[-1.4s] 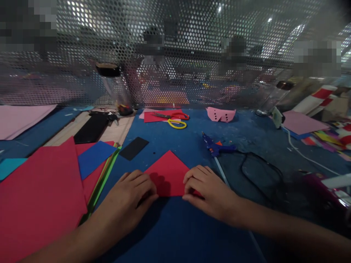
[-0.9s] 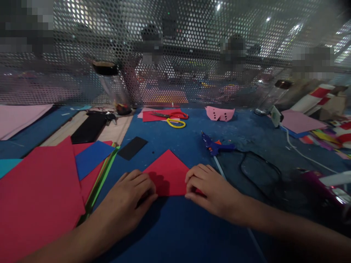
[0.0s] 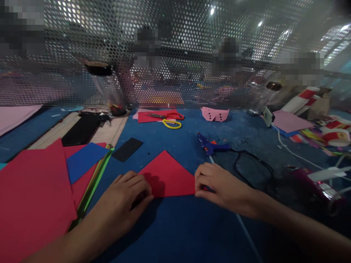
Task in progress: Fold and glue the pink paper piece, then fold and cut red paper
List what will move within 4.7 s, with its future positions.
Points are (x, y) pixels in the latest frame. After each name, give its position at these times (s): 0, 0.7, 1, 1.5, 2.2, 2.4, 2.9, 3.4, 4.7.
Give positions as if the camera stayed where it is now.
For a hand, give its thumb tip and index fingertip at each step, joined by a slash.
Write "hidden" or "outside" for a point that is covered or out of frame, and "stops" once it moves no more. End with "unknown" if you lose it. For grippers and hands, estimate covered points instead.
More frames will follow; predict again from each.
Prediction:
left hand: (152, 193)/(148, 199) (152, 193)/(148, 200) (152, 193)/(148, 199) (151, 193)/(147, 200) (151, 192)/(148, 199) (152, 193)/(148, 200) (153, 193)/(148, 200) (153, 193)/(146, 200) (154, 198)/(171, 195)
right hand: (195, 195)/(200, 196) (201, 193)/(205, 194) (202, 193)/(205, 194) (206, 193)/(209, 193) (194, 205)/(193, 192) (184, 200)/(187, 197) (185, 194)/(189, 195) stops

